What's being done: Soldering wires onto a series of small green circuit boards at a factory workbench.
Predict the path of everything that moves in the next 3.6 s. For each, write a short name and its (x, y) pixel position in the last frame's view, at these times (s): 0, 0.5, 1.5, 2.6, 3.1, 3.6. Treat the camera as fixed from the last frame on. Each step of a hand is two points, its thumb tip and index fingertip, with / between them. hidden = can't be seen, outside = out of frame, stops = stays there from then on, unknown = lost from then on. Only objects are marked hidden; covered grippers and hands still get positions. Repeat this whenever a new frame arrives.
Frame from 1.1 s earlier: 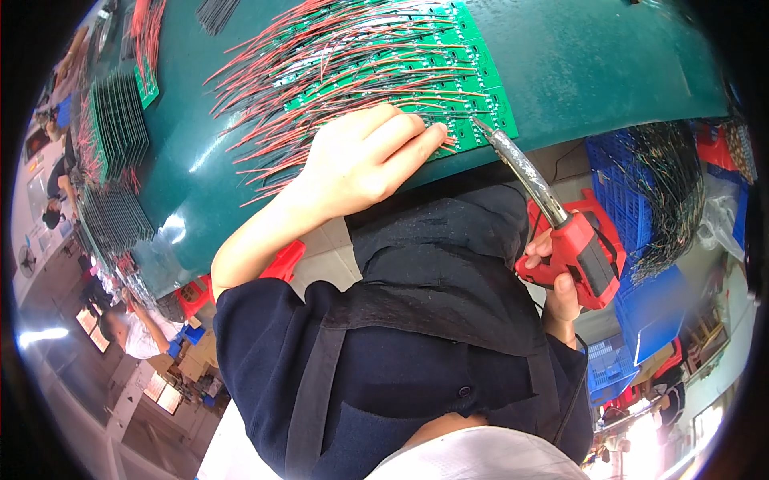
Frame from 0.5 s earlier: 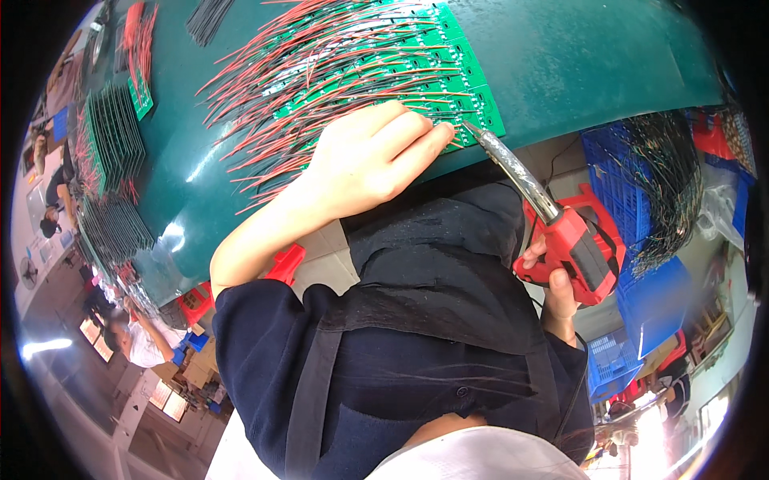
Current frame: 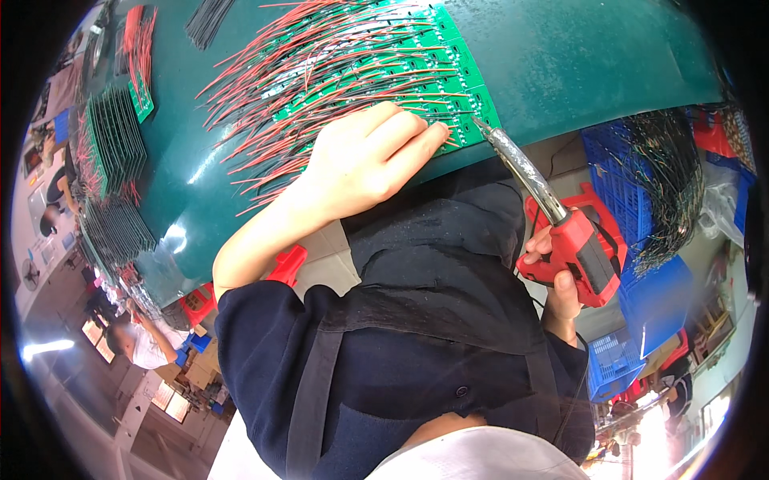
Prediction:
red soldering gun: (576, 239) (580, 238) (588, 236) (599, 191) (590, 197) (583, 181)
small bunch of red wires: (449, 142) (469, 142) (471, 133) hidden hidden hidden
small bunch of black wires: hidden hidden hidden hidden outside (216, 13)
left hand: (410, 147)/(437, 127) (428, 143)/(459, 125) (443, 134)/(458, 119) outside outside (210, 40)/(208, 35)
right hand: (566, 277)/(543, 240) (569, 274)/(549, 243) (575, 278)/(554, 236) (593, 228)/(573, 186) (579, 238)/(558, 191) (578, 214)/(559, 170)

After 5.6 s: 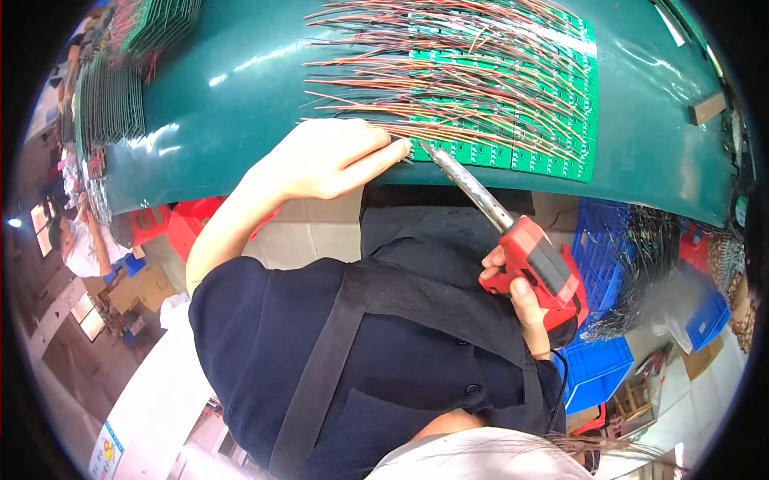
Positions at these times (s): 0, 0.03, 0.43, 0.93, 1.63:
small bunch of black wires: (406, 160) (405, 159) (407, 156) (408, 154) (426, 154)
left hand: (374, 163)/(404, 146) (375, 161)/(403, 145) (387, 161)/(401, 143) (382, 159)/(398, 142) (392, 157)/(419, 140)

